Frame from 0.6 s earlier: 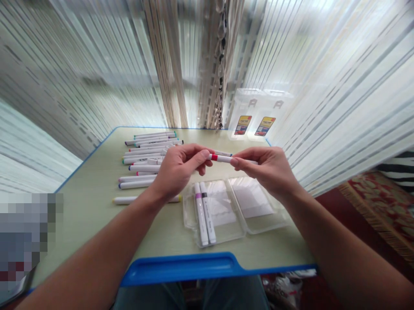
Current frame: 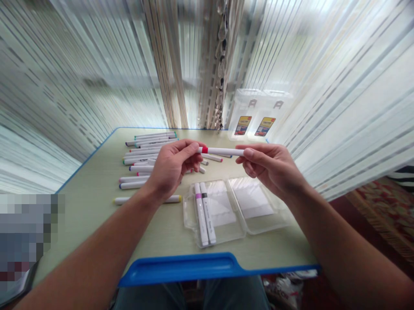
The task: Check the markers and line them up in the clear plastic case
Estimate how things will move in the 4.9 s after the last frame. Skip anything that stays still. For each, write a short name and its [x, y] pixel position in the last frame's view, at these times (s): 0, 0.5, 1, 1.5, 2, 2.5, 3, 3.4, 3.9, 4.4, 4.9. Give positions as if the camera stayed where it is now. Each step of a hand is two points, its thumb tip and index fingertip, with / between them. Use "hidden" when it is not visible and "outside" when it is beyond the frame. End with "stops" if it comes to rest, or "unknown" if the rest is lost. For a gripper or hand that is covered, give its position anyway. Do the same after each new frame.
white marker with red band: [221, 152] [225, 147] [230, 148] [228, 150] [227, 159] [233, 167] [233, 167] [228, 160] [225, 154] [228, 151] [231, 146]
left hand: [203, 146]/[206, 148] [202, 143]/[209, 144] [209, 152]/[219, 145] [210, 152]/[214, 146] [217, 159]/[215, 156] [226, 170]/[224, 167] [224, 170]/[226, 166] [215, 159]/[218, 157] [208, 152]/[212, 153] [205, 148]/[212, 150] [208, 150]/[219, 143]
right hand: [242, 153]/[237, 150] [251, 144]/[242, 143] [253, 143]/[247, 142] [247, 148]/[243, 150] [232, 163]/[232, 161] [223, 169]/[228, 169] [223, 169]/[228, 170] [230, 164]/[229, 160] [245, 153]/[239, 150] [256, 145]/[244, 145] [258, 138]/[249, 139]

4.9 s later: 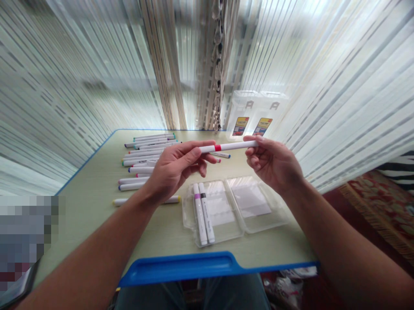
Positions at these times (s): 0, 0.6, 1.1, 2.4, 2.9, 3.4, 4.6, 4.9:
white marker with red band: [228, 146] [229, 148] [227, 154] [230, 170] [222, 162] [217, 157] [225, 148] [225, 148]
left hand: [206, 151]/[216, 143] [209, 154]/[217, 144] [211, 155]/[213, 154] [222, 169]/[224, 167] [209, 157]/[213, 158] [200, 152]/[202, 152] [203, 149]/[211, 148] [204, 152]/[215, 147]
right hand: [254, 138]/[246, 140] [251, 142]/[245, 142] [238, 152]/[236, 151] [220, 171]/[223, 171] [222, 167]/[224, 165] [229, 162]/[227, 156] [245, 139]/[241, 145] [245, 138]/[242, 145]

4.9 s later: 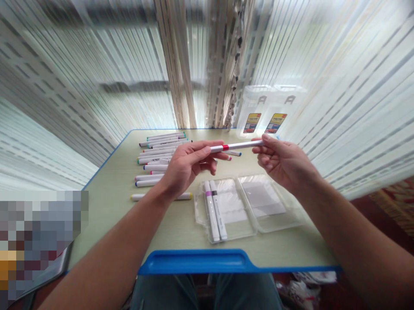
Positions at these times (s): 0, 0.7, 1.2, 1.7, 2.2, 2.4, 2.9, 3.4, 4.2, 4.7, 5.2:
white marker with red band: [237, 146] [237, 149] [232, 155] [239, 166] [237, 161] [236, 159] [234, 151] [236, 146] [239, 147] [240, 155] [240, 168]
left hand: [216, 149]/[227, 145] [216, 151]/[222, 148] [224, 157]/[223, 155] [239, 169]/[234, 167] [229, 158]/[232, 159] [226, 154]/[229, 156] [215, 146]/[219, 150] [213, 142]/[221, 141] [222, 151]/[232, 143] [227, 157]/[229, 155] [238, 165]/[233, 162]
right hand: [258, 135]/[254, 141] [256, 139]/[254, 148] [245, 152]/[244, 156] [232, 171]/[234, 169] [236, 163]/[235, 164] [242, 157]/[238, 159] [256, 146]/[247, 148] [260, 141]/[252, 142] [260, 142]/[257, 144] [245, 155]/[245, 155] [231, 170]/[233, 170]

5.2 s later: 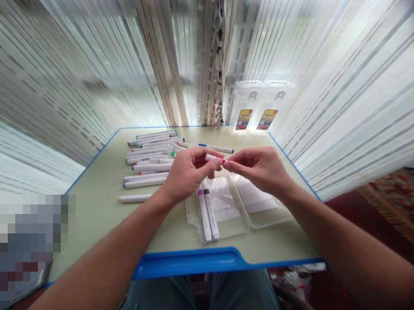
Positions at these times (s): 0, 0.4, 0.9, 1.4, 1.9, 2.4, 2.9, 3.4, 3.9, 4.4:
white marker with red band: [231, 165] [215, 161] [214, 159] [234, 173] [232, 174] [223, 151] [234, 156] [229, 181] [229, 185] [238, 147]
left hand: [228, 163]/[224, 160] [205, 141]/[206, 141] [210, 142]/[212, 141] [239, 185]/[251, 166] [238, 185]/[251, 166] [210, 152]/[210, 146] [220, 168]/[221, 162] [229, 176]/[231, 175] [229, 175]/[232, 173] [220, 160]/[218, 155]
right hand: [222, 169]/[224, 168] [224, 175]/[212, 165] [221, 184]/[215, 175] [222, 173]/[218, 171] [226, 166]/[221, 164] [232, 160]/[230, 151] [242, 162]/[243, 147] [232, 188]/[227, 176] [231, 189]/[229, 181] [250, 141]/[251, 145]

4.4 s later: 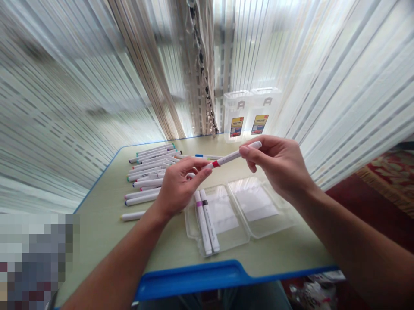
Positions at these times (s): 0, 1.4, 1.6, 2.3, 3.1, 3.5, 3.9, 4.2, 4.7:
white marker with red band: [230, 157] [215, 208] [215, 217] [214, 215] [215, 216] [214, 219] stops
left hand: [213, 171]/[212, 166] [212, 213]/[216, 210] [223, 267]/[230, 255] [224, 253]/[228, 243] [221, 256]/[228, 245] [224, 259]/[229, 249] [179, 159]/[184, 168] [172, 149]/[176, 158] [172, 157]/[177, 163]
right hand: [238, 151]/[240, 154] [210, 201]/[208, 177] [207, 206]/[205, 186] [211, 208]/[206, 191] [211, 209]/[208, 194] [211, 204]/[208, 191] [218, 176]/[217, 177] [210, 167]/[210, 171] [191, 175]/[193, 176]

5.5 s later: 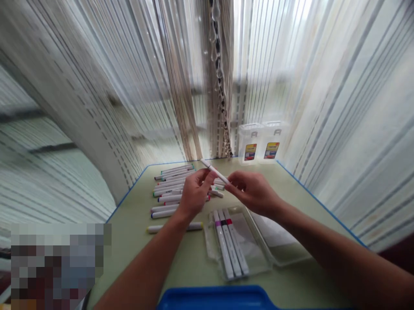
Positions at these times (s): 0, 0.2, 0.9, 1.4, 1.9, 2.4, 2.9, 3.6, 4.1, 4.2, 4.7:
white marker with thin gray band: [215, 172] [216, 176] [236, 170] [230, 179] [211, 171] [230, 171] [235, 174] [235, 176] [234, 171] [234, 170] [230, 172]
left hand: [217, 173]/[218, 174] [220, 175]/[223, 176] [236, 175]/[238, 183] [234, 185]/[236, 186] [215, 170]/[214, 171] [229, 182]/[228, 168] [228, 185]/[232, 174] [227, 189]/[228, 182] [224, 183]/[225, 173] [223, 181]/[223, 173] [219, 177]/[219, 174]
right hand: [225, 187]/[228, 190] [221, 192]/[227, 195] [239, 164]/[238, 159] [235, 170]/[234, 165] [226, 181]/[223, 183] [241, 168]/[240, 167] [242, 164]/[244, 163] [246, 159]/[246, 163] [250, 156]/[251, 160] [251, 156]/[252, 160] [246, 163]/[241, 165]

